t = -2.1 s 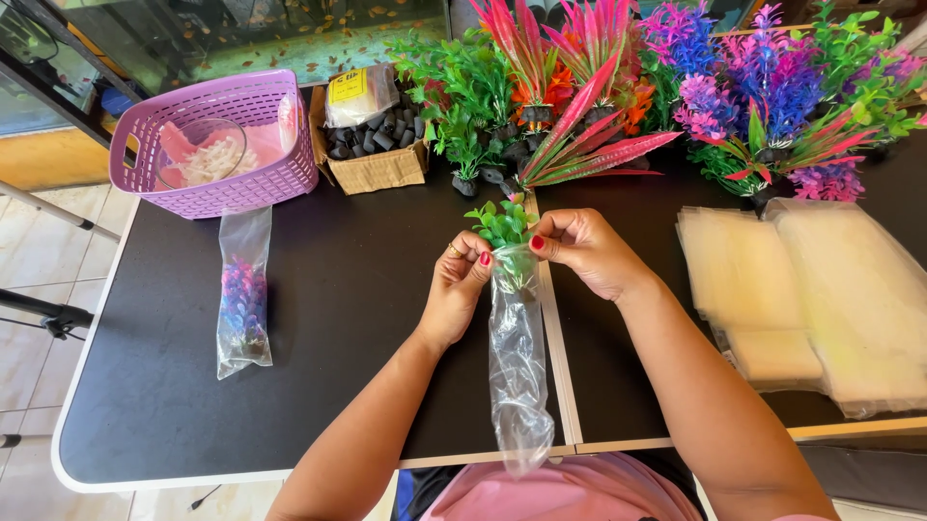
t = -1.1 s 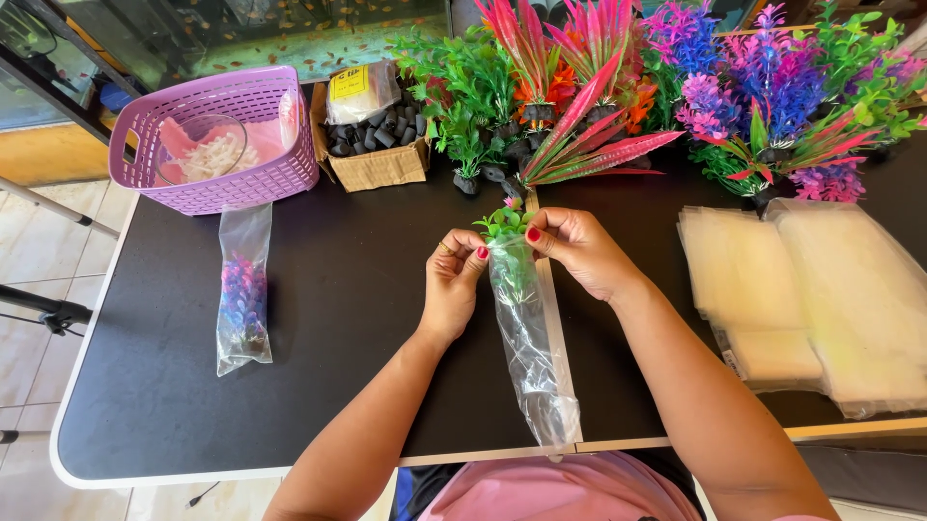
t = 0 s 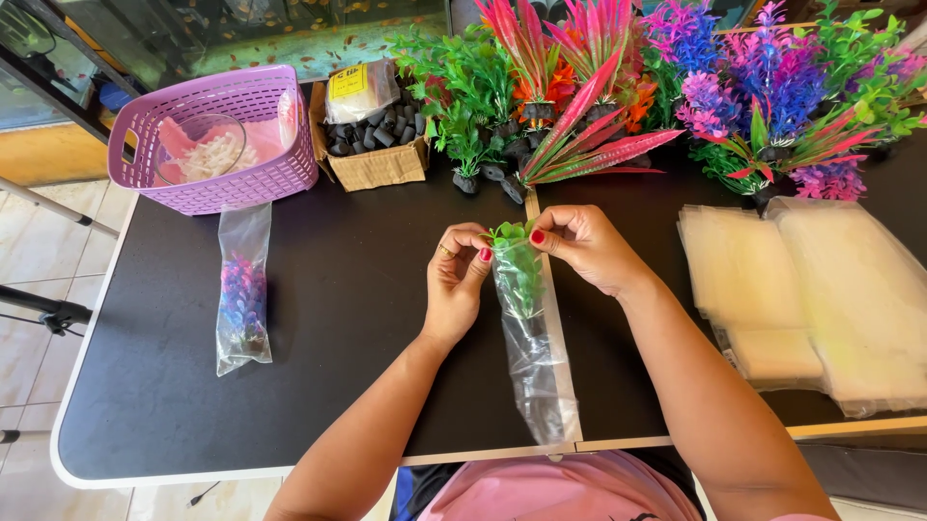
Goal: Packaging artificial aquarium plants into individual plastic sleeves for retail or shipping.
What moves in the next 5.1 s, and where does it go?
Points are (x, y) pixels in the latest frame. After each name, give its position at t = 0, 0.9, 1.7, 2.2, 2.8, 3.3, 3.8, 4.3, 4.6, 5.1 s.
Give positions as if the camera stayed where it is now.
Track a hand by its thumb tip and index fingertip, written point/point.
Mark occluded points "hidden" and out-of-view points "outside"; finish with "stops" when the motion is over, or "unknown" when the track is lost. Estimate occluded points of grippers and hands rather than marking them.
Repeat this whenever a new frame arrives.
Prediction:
green artificial plant with pink flower: (520, 281) (524, 287) (526, 295) (507, 300) (501, 319) (544, 257) (567, 251) (575, 244) (575, 244) (585, 226)
clear plastic sleeve: (535, 340) (534, 336) (529, 328) (504, 332) (494, 342) (537, 265) (563, 248) (572, 244) (572, 239) (582, 225)
left hand: (489, 247)/(485, 250) (489, 245)/(487, 247) (496, 249)/(498, 252) (479, 242)/(482, 247) (494, 249)/(496, 245) (542, 315)/(539, 281) (537, 326)/(545, 294) (530, 323)/(527, 302) (514, 302)/(521, 296) (495, 275)/(499, 268)
right hand: (524, 232)/(527, 243) (521, 226)/(522, 241) (522, 231)/(525, 246) (515, 232)/(517, 247) (502, 278)/(514, 278) (568, 197)/(567, 211) (606, 168)/(601, 180) (630, 157)/(620, 173) (618, 157)/(621, 170) (642, 147)/(649, 178)

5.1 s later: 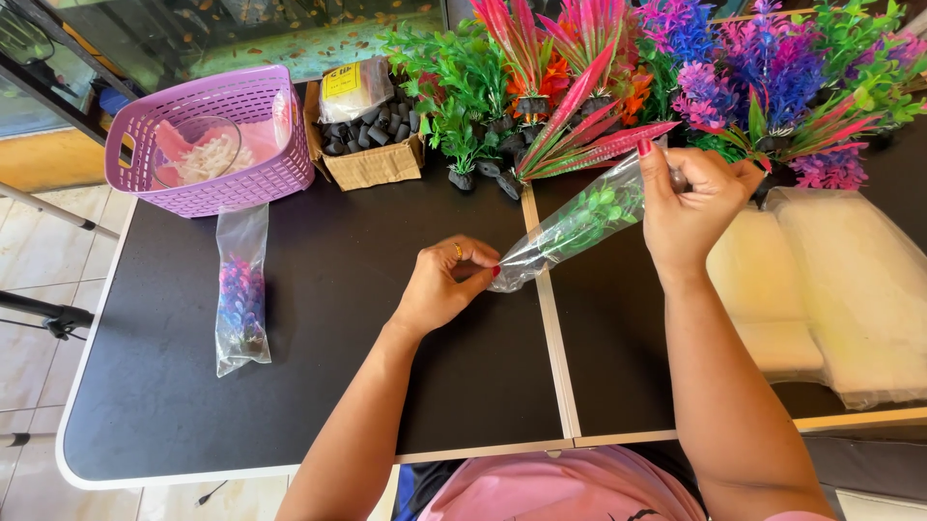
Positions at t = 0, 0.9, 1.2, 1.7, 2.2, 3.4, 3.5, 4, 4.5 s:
green artificial plant with pink flower: (582, 221) (573, 224) (571, 219) (565, 246) (552, 274) (549, 294) (549, 296) (521, 302) (513, 303)
clear plastic sleeve: (579, 221) (572, 224) (570, 220) (570, 231) (552, 251) (570, 253) (572, 256) (547, 282) (545, 279)
left hand: (493, 273)/(497, 266) (474, 253)/(476, 252) (477, 260)/(476, 263) (512, 283)/(501, 285) (548, 321)/(540, 250) (524, 355)/(548, 330) (522, 354)/(545, 331) (492, 347)/(506, 323) (479, 346)/(491, 316)
right hand: (640, 140)/(647, 172) (644, 138)/(652, 171) (654, 135)/(649, 161) (638, 143)/(626, 152) (561, 169)/(560, 168) (659, 82)/(633, 82) (635, 101)/(624, 96) (607, 240)/(596, 226) (621, 211)/(614, 207)

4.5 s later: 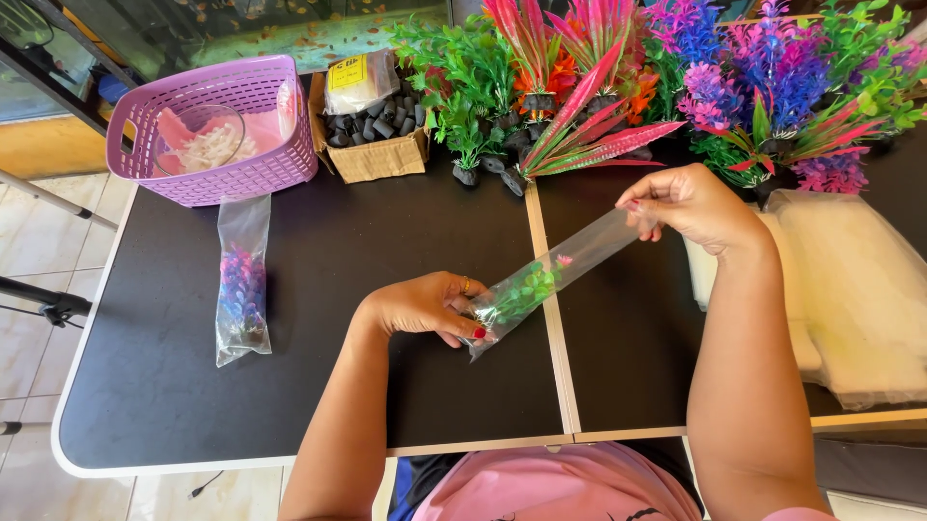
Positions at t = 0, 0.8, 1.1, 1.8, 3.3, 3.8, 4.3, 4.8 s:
green artificial plant with pink flower: (519, 297) (529, 274) (526, 266) (530, 278) (542, 268) (557, 282) (559, 281) (541, 254)
clear plastic sleeve: (552, 274) (552, 243) (555, 232) (558, 250) (565, 231) (577, 249) (586, 244) (552, 215)
left hand: (485, 338)/(496, 310) (505, 323)/(514, 298) (499, 317)/(507, 287) (496, 322)/(507, 290) (523, 319)/(531, 297) (530, 331)/(541, 321) (527, 330)/(537, 317) (533, 304)/(539, 297)
right hand: (628, 208)/(622, 203) (624, 157)/(620, 154) (632, 154)/(637, 138) (611, 175)/(615, 181) (568, 192)/(558, 180) (634, 140)/(616, 163) (690, 121)/(669, 134) (529, 211)/(523, 203)

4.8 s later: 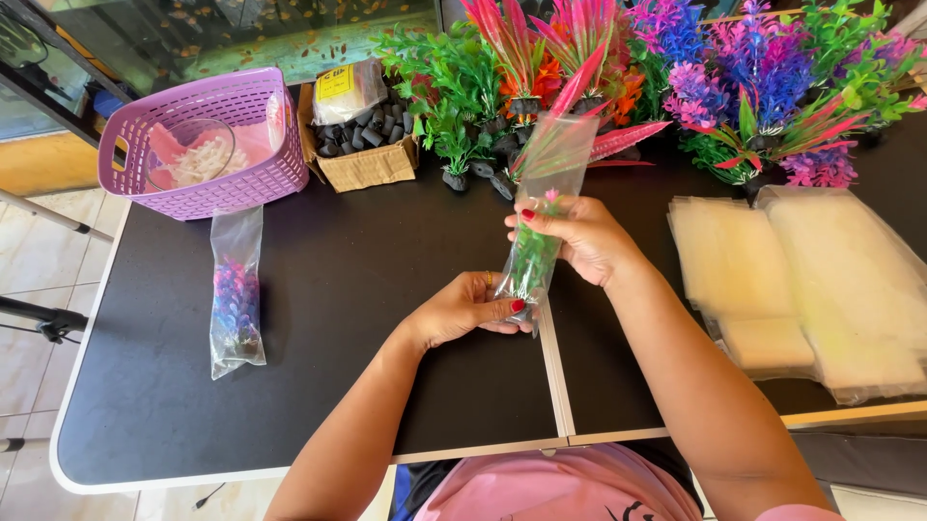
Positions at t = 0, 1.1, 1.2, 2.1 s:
green artificial plant with pink flower: (533, 259) (554, 290) (546, 282) (542, 272)
clear plastic sleeve: (543, 220) (576, 254) (569, 247) (563, 239)
left hand: (527, 309)/(533, 302) (525, 339)/(533, 329) (523, 331)/(531, 321) (514, 312)/(521, 297)
right hand: (520, 217)/(515, 209) (657, 137)/(624, 135) (679, 125)/(635, 127) (629, 147)/(604, 148)

